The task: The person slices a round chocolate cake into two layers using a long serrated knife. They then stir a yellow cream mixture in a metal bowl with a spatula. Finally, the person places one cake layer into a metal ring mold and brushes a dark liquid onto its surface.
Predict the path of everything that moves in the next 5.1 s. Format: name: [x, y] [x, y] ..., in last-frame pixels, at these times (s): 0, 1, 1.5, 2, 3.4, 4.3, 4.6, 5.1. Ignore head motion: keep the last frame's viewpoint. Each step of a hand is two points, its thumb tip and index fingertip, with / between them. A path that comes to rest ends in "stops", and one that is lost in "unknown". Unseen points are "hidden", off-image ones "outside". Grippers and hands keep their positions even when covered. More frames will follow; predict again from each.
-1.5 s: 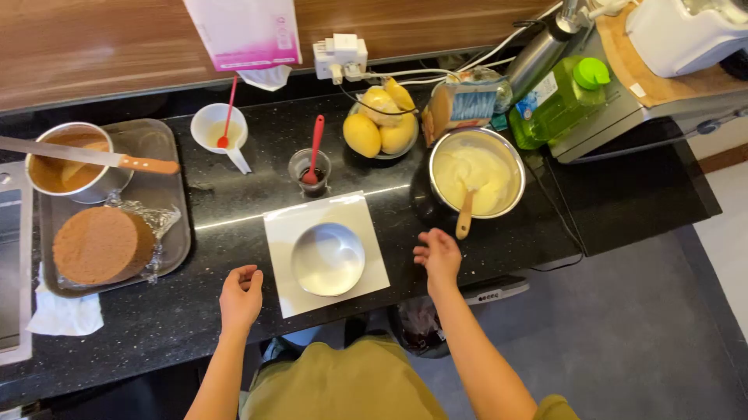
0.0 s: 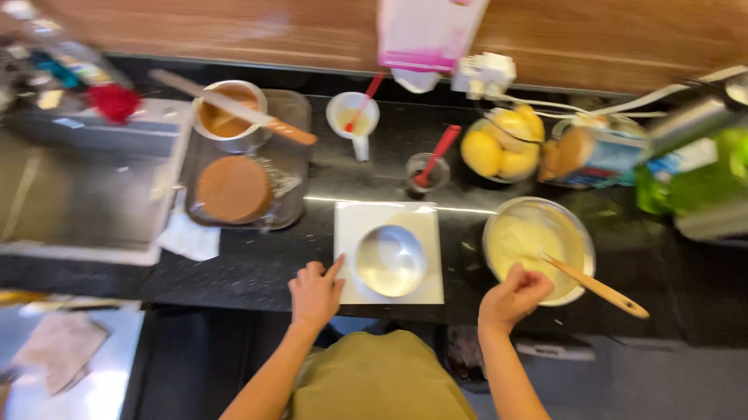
long serrated knife with wooden handle: [240, 110] [241, 111] [295, 194] [295, 236] [289, 240] [287, 240] [282, 263] [274, 270]
round chocolate cake: [234, 189] [234, 189] [234, 189] [234, 189] [242, 215] stops
left hand: [341, 285]/[342, 260] [196, 239]/[186, 225] [186, 215]/[173, 200] [189, 240]/[178, 223] [245, 236]/[251, 207] stops
right hand: [521, 265]/[528, 274] [274, 152]/[277, 135] [283, 258]/[278, 263] [278, 304]/[268, 307] [273, 305]/[264, 306] [271, 307]/[262, 310] [264, 332]/[254, 336] [252, 340]/[244, 345]

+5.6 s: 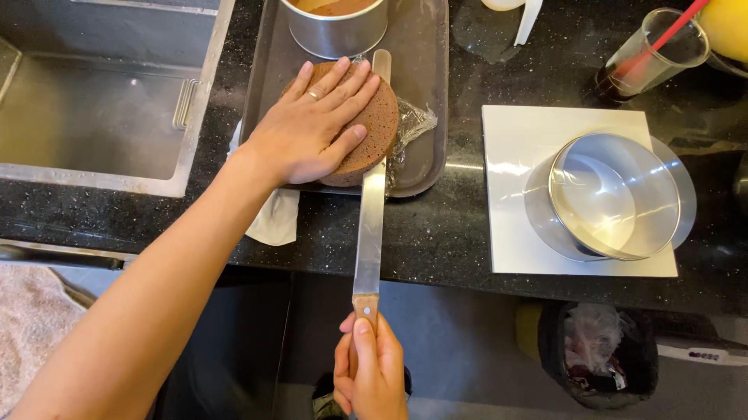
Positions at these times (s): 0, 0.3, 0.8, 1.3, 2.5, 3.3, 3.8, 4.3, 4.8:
long serrated knife with wooden handle: [372, 210] [362, 203] [344, 196] [325, 201] [291, 224] [266, 226] [224, 211] [393, 91] [388, 86]
round chocolate cake: [339, 123] [338, 123] [336, 120] [331, 116] [328, 115] [304, 110] [272, 107] [323, 105] [337, 147]
left hand: [362, 126]/[377, 78] [361, 126]/[376, 76] [358, 124]/[372, 74] [356, 121]/[370, 73] [282, 90]/[282, 64] [218, 72]/[269, 57] [97, 85]/[131, 45] [271, 105]/[254, 98] [285, 67]/[268, 62]
right hand: [362, 321]/[341, 328] [350, 307]/[331, 316] [331, 298]/[313, 309] [312, 303]/[297, 313] [286, 331]/[271, 337] [269, 338]/[251, 346] [265, 343]/[254, 360] [409, 199]/[396, 217] [400, 146]/[423, 128]

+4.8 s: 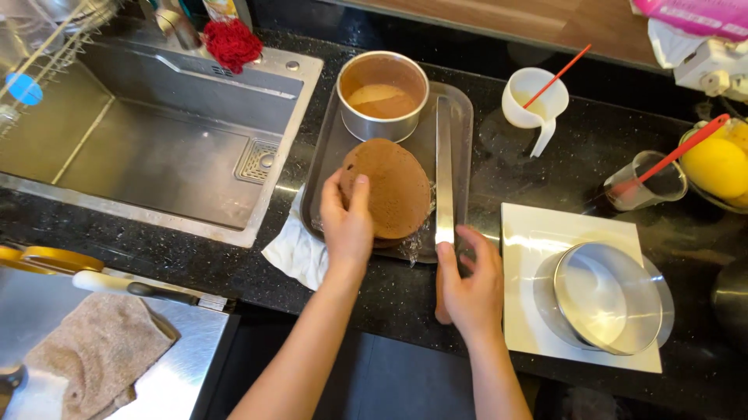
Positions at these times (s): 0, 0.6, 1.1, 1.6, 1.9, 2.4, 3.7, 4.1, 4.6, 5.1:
long serrated knife with wooden handle: [444, 210] [474, 164] stops
sliced chocolate cake layer: [386, 187] [461, 179] [467, 180] [470, 135] [454, 145] [453, 149] [458, 164] [408, 124] [381, 116] [379, 111]
round metal cake pan with brown residue: [382, 96] [382, 96] [382, 96] [382, 96] [382, 96] [382, 96] [379, 103] [301, 65] [280, 78] [268, 103]
left hand: [366, 179]/[350, 168] [437, 206]/[429, 180] [361, 198]/[362, 192] [336, 211]/[330, 210] [325, 233]/[323, 211] [329, 220]/[321, 225] [359, 114]/[359, 126] [270, 82]/[271, 97] [247, 94]/[251, 113] [241, 123]/[244, 142]
right hand: [443, 245]/[460, 231] [455, 181]/[465, 169] [474, 166]/[481, 160] [487, 117]/[492, 121] [471, 127]/[477, 134] [468, 133]/[477, 136] [473, 149]/[486, 151] [425, 108]/[437, 116] [393, 98]/[405, 106] [392, 85]/[407, 109]

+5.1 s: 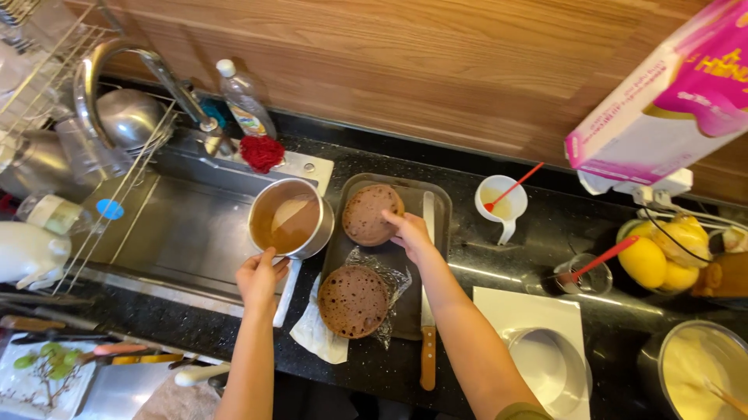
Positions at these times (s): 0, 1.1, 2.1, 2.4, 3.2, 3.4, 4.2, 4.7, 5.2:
long serrated knife with wooden handle: [427, 297] [450, 287] [437, 296] [425, 284] stops
round chocolate cake: [353, 300] [353, 300] [353, 300] [353, 300] [405, 284] [408, 283] [443, 288] [390, 281] [379, 283]
round metal cake pan with brown residue: [290, 218] [440, 182] stops
clear plastic wrap: [394, 286] [394, 286] [394, 286] [394, 286] [368, 292] [355, 291] [353, 291] [313, 277] [307, 284]
left hand: [273, 246]/[274, 255] [422, 198]/[420, 211] [310, 304]/[309, 301] [316, 315]/[314, 316] [353, 298]/[355, 301] [314, 304]/[318, 306] [313, 301]/[301, 306] [295, 282]/[280, 286] [294, 286]/[280, 289]
right hand: [381, 207]/[395, 212] [418, 337]/[443, 330] [435, 352]/[451, 340] [407, 349]/[418, 335] [396, 291]/[413, 270] [403, 286]/[418, 269] [453, 294]/[463, 284] [399, 286]/[409, 273] [387, 286]/[395, 271]

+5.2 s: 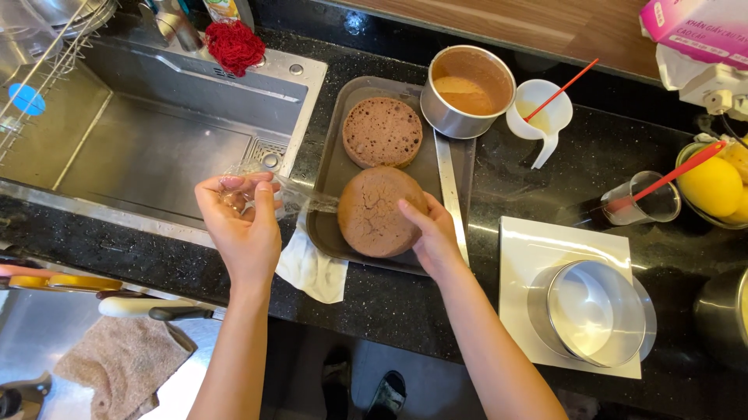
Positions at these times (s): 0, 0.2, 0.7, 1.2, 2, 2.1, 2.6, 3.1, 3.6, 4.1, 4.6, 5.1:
long serrated knife with wooden handle: [451, 198] [451, 198] [451, 198] [451, 198] [451, 198] [451, 198] [451, 198] [458, 241] [448, 284] [443, 288] stops
round chocolate cake: [382, 211] [384, 219] [384, 219] [384, 219] [384, 219] [384, 219] [384, 219] [384, 219] [384, 219] [384, 219] [384, 229] [385, 231]
clear plastic wrap: [286, 196] [284, 187] [398, 112] [396, 161] outside outside hidden hidden hidden hidden hidden hidden
left hand: [265, 185]/[240, 183] [272, 177]/[247, 171] [411, 113]/[406, 94] [392, 183]/[393, 170] [372, 244]/[369, 236] [339, 236]/[344, 231] [376, 257]/[367, 244] [335, 229]/[327, 201] [311, 226]/[311, 191] [339, 236]/[333, 205] [404, 253]/[413, 214] [404, 250]/[412, 212]
right hand: [397, 201]/[406, 189] [418, 208]/[458, 189] [394, 163]/[412, 140] [427, 171]/[423, 153] outside outside [540, 402]/[553, 398] [452, 317]/[469, 305] [423, 366]/[428, 370] [415, 372]/[415, 379] [411, 368]/[409, 373] [407, 376]/[405, 378]

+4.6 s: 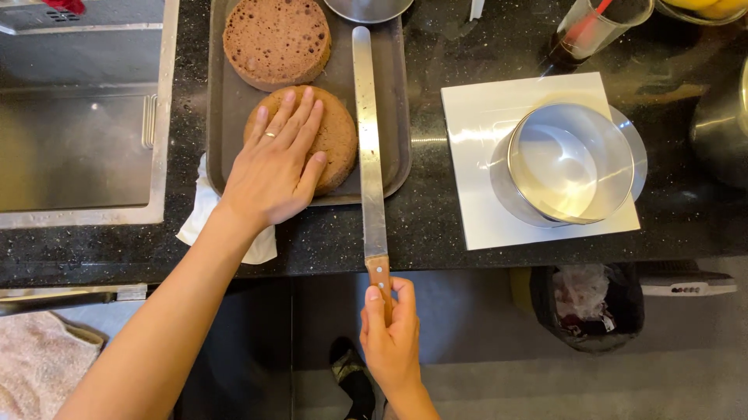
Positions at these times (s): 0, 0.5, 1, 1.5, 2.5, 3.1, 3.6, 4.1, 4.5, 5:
long serrated knife with wooden handle: [370, 175] [367, 178] [355, 183] [344, 202] [311, 243] [300, 245] [291, 247] [276, 244] [271, 248] [260, 253]
round chocolate cake: [302, 140] [301, 140] [301, 141] [305, 140] [296, 141] [296, 147] [294, 149] [278, 150] [267, 149] [254, 154]
left hand: [321, 155]/[320, 102] [321, 151]/[319, 101] [322, 152]/[319, 102] [325, 150]/[323, 101] [265, 117]/[270, 81] [274, 132]/[260, 93] [273, 133]/[262, 93] [193, 112]/[236, 82] [180, 110]/[227, 79] [80, 160]/[106, 121]
right hand: [372, 290]/[375, 296] [369, 300]/[371, 303] [354, 298]/[356, 301] [342, 311]/[347, 312] [307, 359]/[306, 354] [289, 361]/[287, 355] [280, 357]/[276, 355] [264, 358]/[262, 357] [266, 358]/[268, 363] [291, 363]/[296, 365]

